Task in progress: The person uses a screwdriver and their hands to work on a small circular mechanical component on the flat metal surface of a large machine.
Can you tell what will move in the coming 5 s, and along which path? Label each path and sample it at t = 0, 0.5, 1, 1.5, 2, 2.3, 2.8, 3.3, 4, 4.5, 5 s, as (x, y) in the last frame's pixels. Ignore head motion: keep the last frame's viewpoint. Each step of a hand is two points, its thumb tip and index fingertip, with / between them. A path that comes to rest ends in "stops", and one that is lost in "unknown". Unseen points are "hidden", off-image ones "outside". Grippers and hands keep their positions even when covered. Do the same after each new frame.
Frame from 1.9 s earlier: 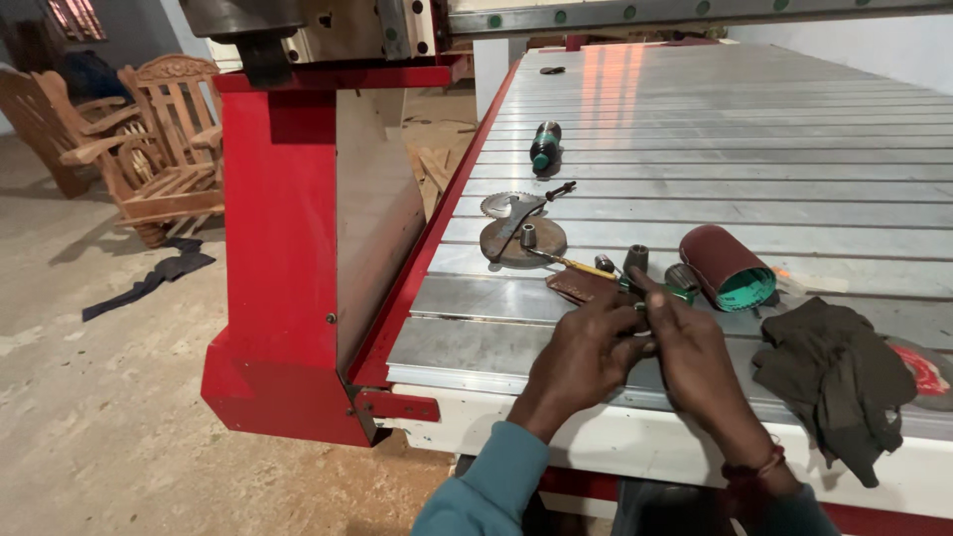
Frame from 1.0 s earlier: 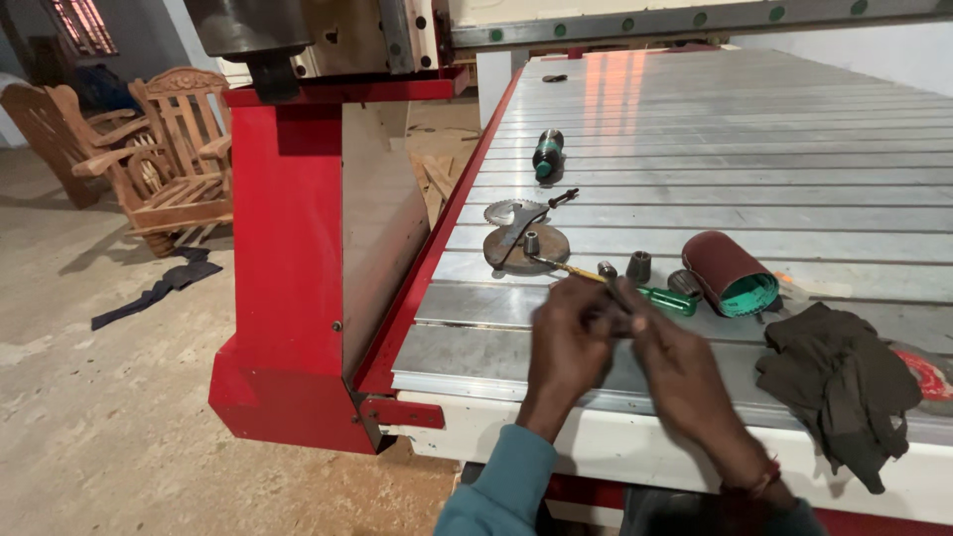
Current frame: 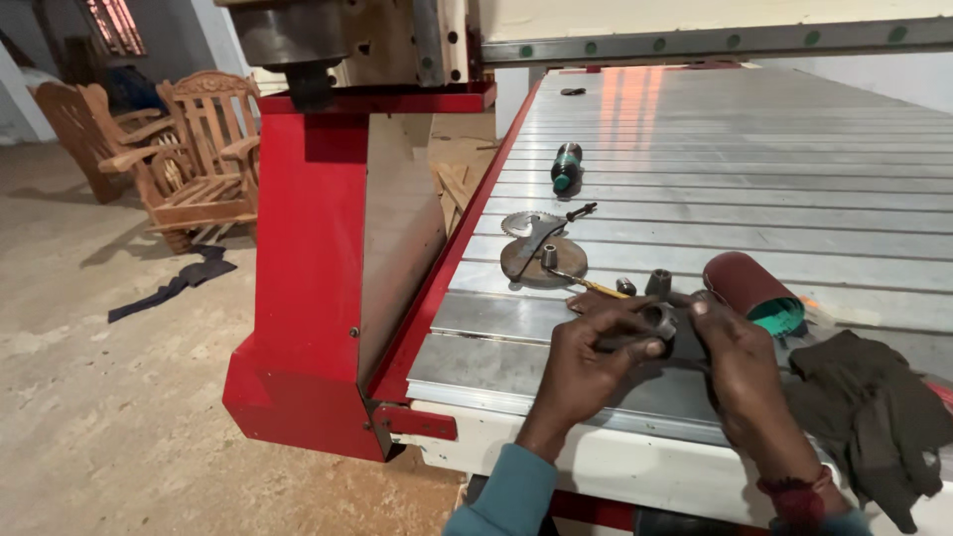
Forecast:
round metal collet nut: (657, 322) (658, 319) (664, 324) (684, 322) (717, 330) (695, 346) (673, 365) (686, 364) (671, 352) (669, 343) (662, 333)
dark grey sandpaper piece: (682, 305) (658, 385) stops
left hand: (657, 349)/(656, 332) (635, 324)/(647, 310) (646, 341)/(655, 299) (632, 319)/(633, 288) (625, 384)/(635, 369) (649, 376)/(654, 305) (663, 366)/(664, 332) (686, 405)/(686, 347) (671, 366)/(669, 329) (663, 368)/(666, 333) (662, 367)/(655, 344)
right hand: (695, 307)/(671, 300) (676, 339)/(679, 290) (689, 327)/(665, 304) (700, 324)/(682, 305) (728, 321)/(697, 311) (705, 335)/(677, 332) (683, 352)/(663, 338) (697, 350)/(685, 338) (710, 343)/(673, 331) (697, 348)/(676, 324) (686, 349)/(672, 330)

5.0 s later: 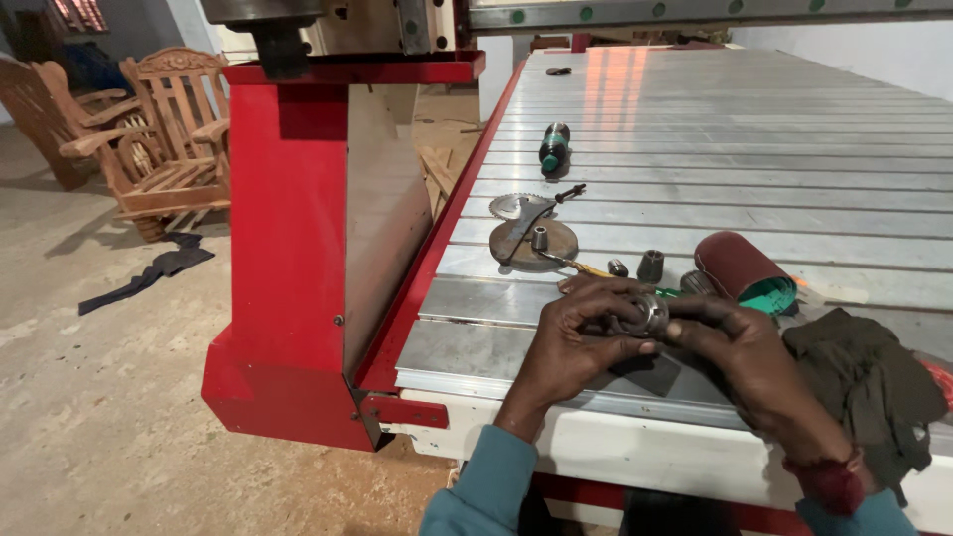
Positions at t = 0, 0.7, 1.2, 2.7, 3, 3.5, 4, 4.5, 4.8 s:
round metal collet nut: (649, 316) (611, 284) (628, 300) (646, 322) (621, 308) (631, 313) (646, 322) stops
dark grey sandpaper piece: (655, 372) (652, 348) (691, 316) (686, 303) (636, 308) (648, 309) (652, 301) stops
left hand: (649, 349)/(643, 326) (624, 309)/(622, 303) (644, 331)/(631, 309) (658, 339)/(642, 317) (629, 309)/(620, 294) (624, 320)/(626, 301) (648, 343)/(646, 324) (653, 351)/(650, 328) (648, 340)/(647, 318)
right hand: (673, 331)/(659, 312) (618, 362)/(643, 333) (686, 326)/(693, 297) (695, 310)/(678, 286) (651, 342)/(641, 292) (661, 329)/(646, 290) (664, 320)/(646, 287) stops

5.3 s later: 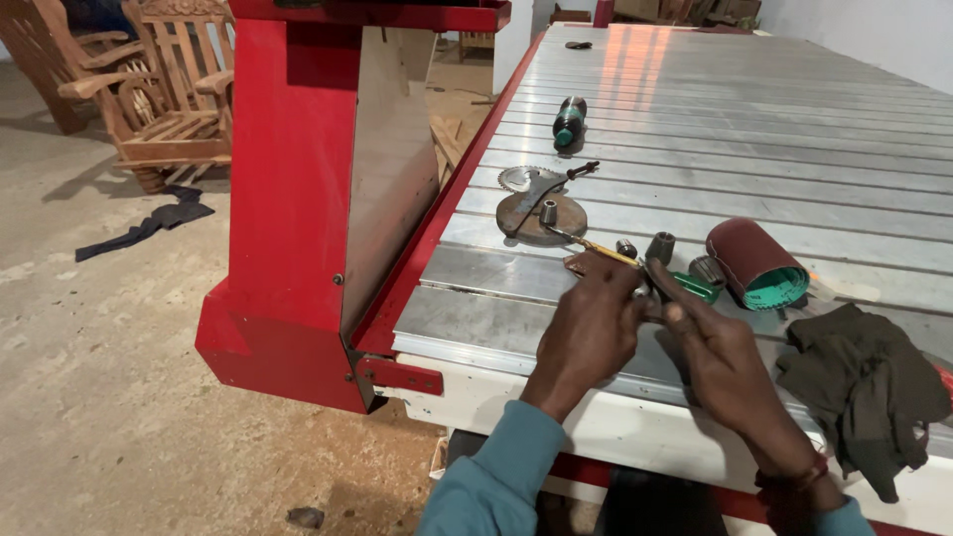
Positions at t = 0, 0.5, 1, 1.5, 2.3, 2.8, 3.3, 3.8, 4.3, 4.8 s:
round metal collet nut: (643, 290) (640, 295) (654, 300) (660, 307) (645, 289) (628, 283) (659, 303) (662, 302) (649, 291) (642, 286)
left hand: (642, 302)/(641, 285) (642, 302)/(643, 280) (661, 316)/(655, 296) (663, 330)/(662, 302) (650, 304)/(646, 285) (636, 290)/(631, 271) (650, 328)/(655, 295) (659, 334)/(660, 301) (644, 312)/(653, 280) (639, 307)/(642, 279)
right hand: (674, 307)/(658, 267) (678, 306)/(661, 268) (681, 300)/(662, 270) (689, 298)/(665, 269) (686, 303)/(662, 272) (688, 304)/(663, 273) (694, 301)/(665, 274) (684, 297)/(660, 265) (674, 304)/(660, 271) (682, 305)/(664, 267)

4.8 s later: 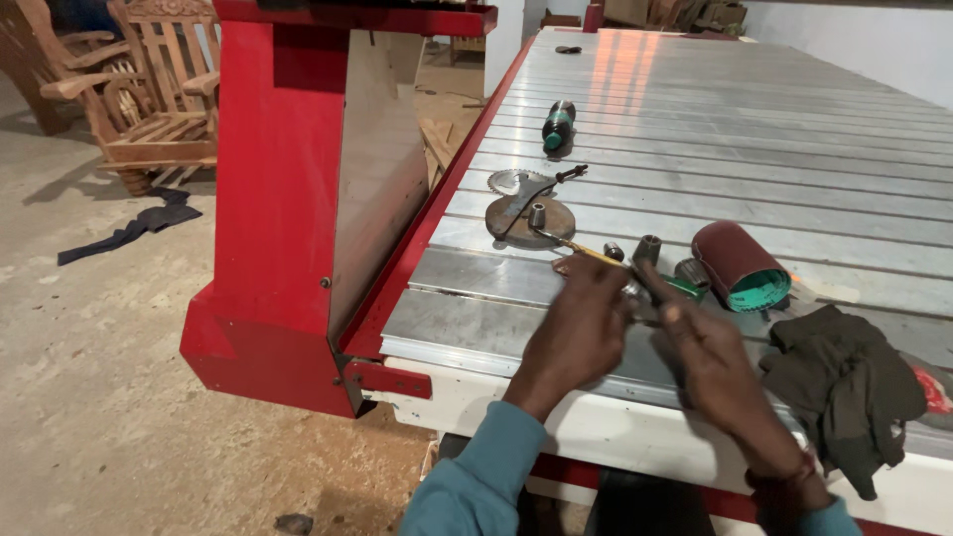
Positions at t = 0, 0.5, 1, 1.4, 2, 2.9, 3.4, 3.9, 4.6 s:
round metal collet nut: (630, 287) (646, 305) (639, 289) (645, 302) (651, 304) (619, 284) (642, 306) (647, 308) (636, 294)
left hand: (627, 308)/(630, 280) (655, 341)/(662, 316) (631, 312)/(635, 292) (639, 323)/(642, 298) (645, 337)/(649, 310) (629, 297)/(623, 275) (646, 328)/(641, 305) (648, 327)/(648, 300) (630, 311)/(636, 285)

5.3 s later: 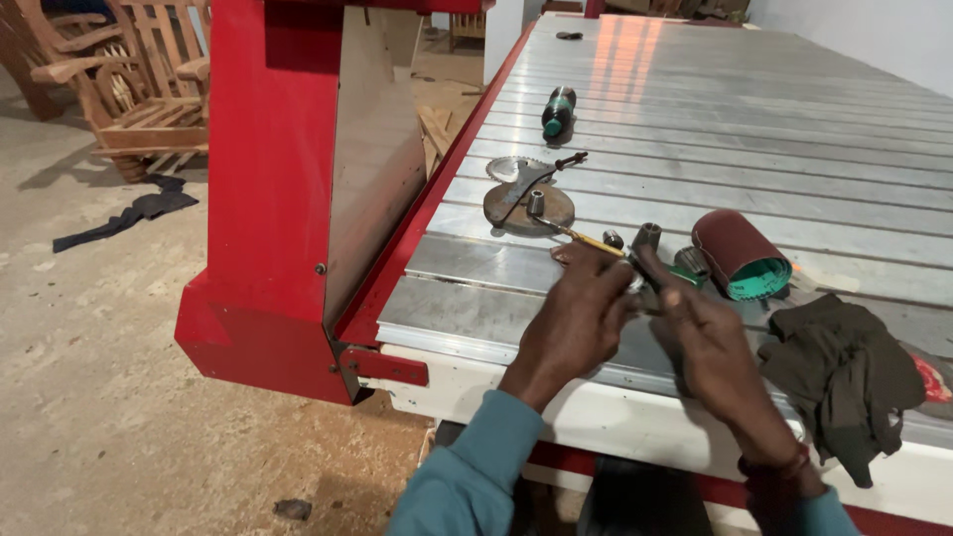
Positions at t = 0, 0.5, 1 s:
dark grey sandpaper piece: (646, 274) (642, 277) (683, 278)
right hand: (665, 295)/(645, 260) (667, 295)/(643, 259) (730, 269)/(678, 268)

